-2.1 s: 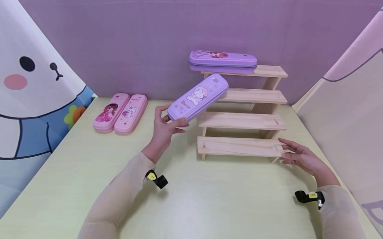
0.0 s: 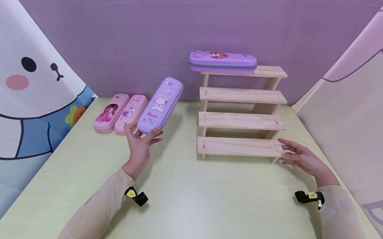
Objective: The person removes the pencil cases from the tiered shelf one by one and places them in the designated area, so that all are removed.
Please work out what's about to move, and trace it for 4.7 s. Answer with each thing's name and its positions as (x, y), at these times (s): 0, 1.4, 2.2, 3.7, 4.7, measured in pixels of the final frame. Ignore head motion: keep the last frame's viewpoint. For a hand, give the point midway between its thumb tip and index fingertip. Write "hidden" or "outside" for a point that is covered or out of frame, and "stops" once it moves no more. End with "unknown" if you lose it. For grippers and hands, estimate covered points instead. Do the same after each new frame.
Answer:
purple pencil case with white bunny picture: (160, 105) (152, 115) (150, 117) (152, 113) (150, 108)

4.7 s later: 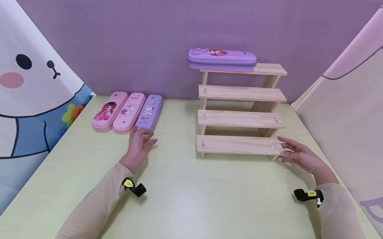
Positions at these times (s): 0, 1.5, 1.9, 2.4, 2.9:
left hand: (140, 129) (166, 90) (172, 80) (180, 65) (187, 58)

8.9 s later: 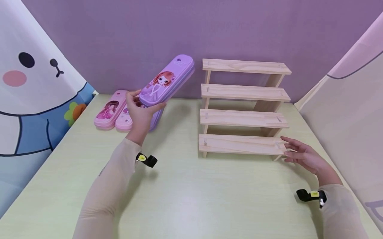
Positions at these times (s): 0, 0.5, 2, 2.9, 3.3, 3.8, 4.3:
purple pencil case with red-haired girl picture: (167, 81) (163, 87) (166, 105) (167, 106) (168, 108) (170, 109) (171, 110)
left hand: (151, 96) (150, 100) (157, 113) (157, 113) (158, 116) (163, 119) (166, 124)

